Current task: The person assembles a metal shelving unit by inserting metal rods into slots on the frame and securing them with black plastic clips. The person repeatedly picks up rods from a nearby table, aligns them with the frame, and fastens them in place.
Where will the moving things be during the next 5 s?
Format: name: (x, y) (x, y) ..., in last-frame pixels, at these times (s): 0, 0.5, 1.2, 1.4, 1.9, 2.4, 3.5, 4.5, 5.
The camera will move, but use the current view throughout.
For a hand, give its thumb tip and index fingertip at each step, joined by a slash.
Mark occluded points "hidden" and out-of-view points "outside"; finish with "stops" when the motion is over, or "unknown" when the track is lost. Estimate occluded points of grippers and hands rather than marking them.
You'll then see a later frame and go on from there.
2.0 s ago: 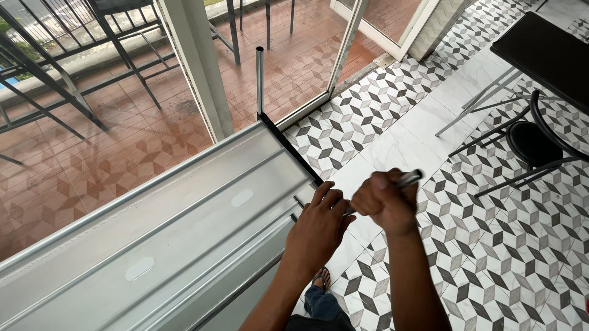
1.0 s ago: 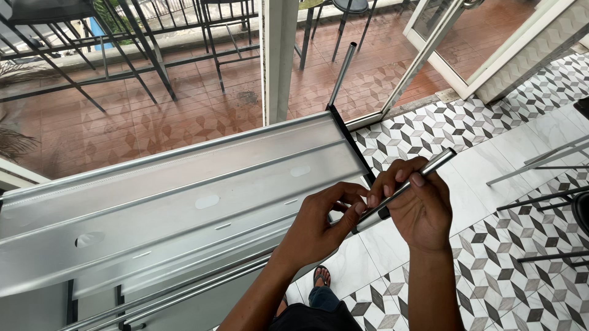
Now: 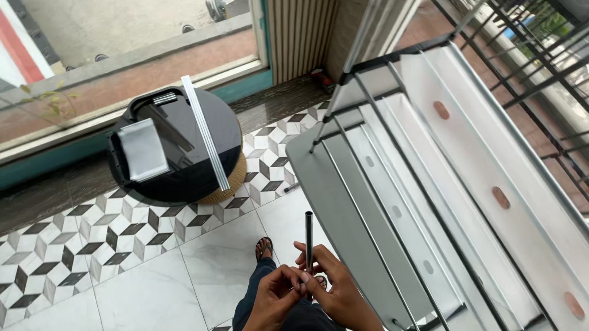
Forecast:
medium silver metal tube: (309, 246) (180, 233) (150, 177) (156, 156) (169, 156) (175, 149) (171, 138) (161, 129) (163, 130)
bunch of short metal tubes: (165, 98) (165, 98) (165, 98) (165, 98) (165, 98) (165, 98) (165, 98) (165, 98) (156, 119)
left hand: (304, 286)/(295, 287) (171, 269)/(172, 261) (111, 202)/(113, 202) (109, 190)/(114, 190) (143, 188)/(148, 188) (144, 210)/(149, 210) stops
right hand: (302, 274)/(295, 245) (166, 259)/(165, 239) (140, 171)/(143, 170) (146, 150)/(149, 150) (162, 149)/(166, 152) (169, 142)/(173, 147) (170, 132)/(173, 138) (154, 131)/(155, 124) (152, 136)/(150, 124)

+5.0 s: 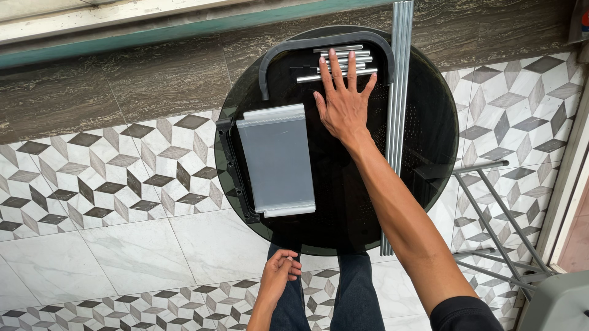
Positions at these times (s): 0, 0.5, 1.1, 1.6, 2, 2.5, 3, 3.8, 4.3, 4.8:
left hand: (290, 257)/(297, 257) (293, 252)/(300, 252) (291, 254)/(298, 254) (291, 253)/(298, 253) (292, 253)/(299, 253) (291, 254)/(299, 254) (291, 254)/(298, 254) (319, 308)/(327, 305) outside outside
right hand: (315, 93)/(321, 60) (319, 91)/(323, 59) (326, 91)/(330, 57) (328, 105)/(335, 73) (327, 119)/(325, 86) (330, 114)/(331, 81) (334, 116)/(335, 88) (362, 324)/(362, 302) outside outside

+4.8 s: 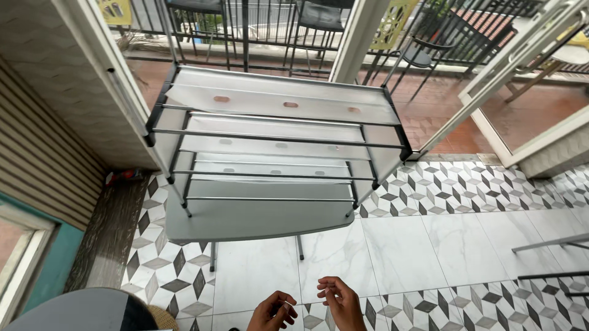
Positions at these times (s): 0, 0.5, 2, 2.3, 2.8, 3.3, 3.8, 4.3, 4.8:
medium silver metal tube: (395, 67) (395, 67) (381, 56) (381, 54) (383, 50) (429, 5) (437, 44) (446, 75) hidden
left hand: (285, 304)/(292, 303) (339, 191)/(344, 195) (372, 102)/(358, 100) (370, 103)/(355, 102) (370, 102)/(357, 99) (370, 96)/(355, 97) (369, 93)/(354, 91) (370, 76)/(364, 63) (363, 151)/(360, 155)
right hand: (328, 290)/(320, 285) (394, 220)/(387, 214) (367, 59)/(372, 81) (370, 57)/(376, 79) (371, 58)/(381, 75) (425, 5)/(428, 35) (431, 45)/(436, 68) (447, 82)/(444, 95) (397, 135)/(395, 154)

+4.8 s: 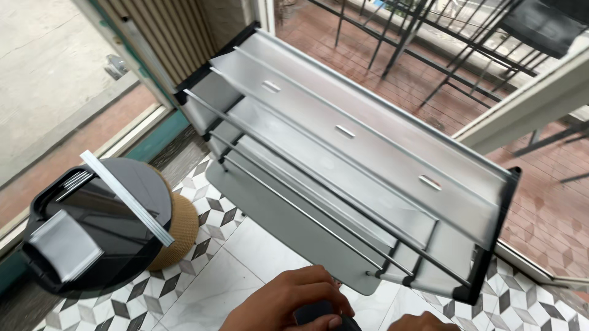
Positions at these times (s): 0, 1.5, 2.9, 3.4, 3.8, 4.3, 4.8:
medium silver metal tube: hidden outside (63, 203) (56, 195) stops
left hand: (341, 322)/(345, 314) (24, 302)/(45, 297) (86, 260)/(82, 246) (85, 261)/(82, 246) (84, 260)/(82, 246) (54, 259)/(51, 245) (80, 287)/(76, 267)
right hand: (445, 325)/outside (38, 229)/(47, 220) (94, 205)/(103, 205) (90, 202)/(97, 202) (87, 201)/(95, 199) (97, 246)/(100, 246) (112, 267)/(115, 265)

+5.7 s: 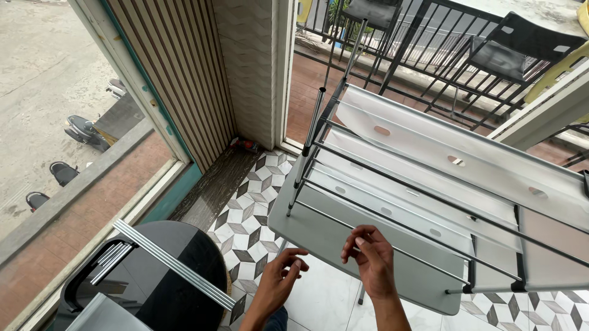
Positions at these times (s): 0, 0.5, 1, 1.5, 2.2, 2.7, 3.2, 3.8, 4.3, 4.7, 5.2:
medium silver metal tube: (315, 118) (315, 118) (311, 122) (309, 122) (309, 135) (364, 77) (332, 140) (271, 203) (209, 302) outside outside
left hand: (298, 259)/(306, 252) (310, 161)/(308, 141) (320, 153)/(318, 136) (315, 152)/(317, 150) (314, 155)/(318, 153) (315, 149)/(316, 152) (294, 174)/(295, 152) (261, 250)/(255, 241) outside outside outside
right hand: (360, 239)/(353, 233) (319, 147)/(329, 122) (300, 122)/(302, 139) (301, 121)/(313, 145) (301, 122)/(301, 147) (363, 65)/(368, 97) (334, 122)/(337, 146) (268, 186)/(263, 189) (200, 312)/(185, 307) outside outside

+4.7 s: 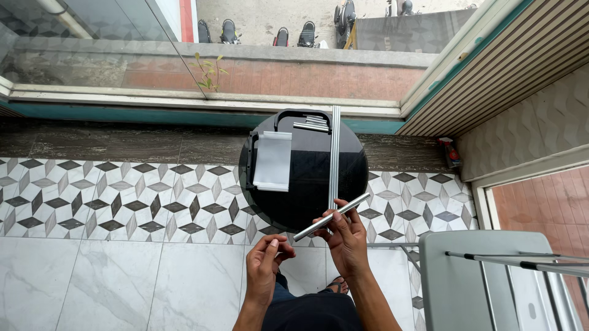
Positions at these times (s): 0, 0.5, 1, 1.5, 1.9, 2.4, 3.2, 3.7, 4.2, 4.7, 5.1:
medium silver metal tube: (331, 217) (300, 189) (304, 150) (303, 138) (308, 131) (310, 123) (313, 118) stops
left hand: (275, 240)/(288, 239) (242, 204)/(252, 207) (250, 201)/(257, 203) (280, 166)/(282, 157) (281, 162)/(284, 149) (278, 162)/(283, 149) (279, 162)/(284, 148) (280, 152)/(285, 143) (288, 146)/(296, 144) (318, 192)/(322, 198) (317, 297)/(317, 303)
right hand: (338, 214)/(335, 200) (304, 187)/(307, 179) (306, 148)/(308, 145) (304, 138)/(306, 140) (308, 129)/(311, 134) (309, 124)/(312, 130) (311, 120)/(316, 124) (303, 154)/(303, 155) (302, 157)/(305, 156) (348, 218)/(348, 213) (374, 319)/(374, 311)

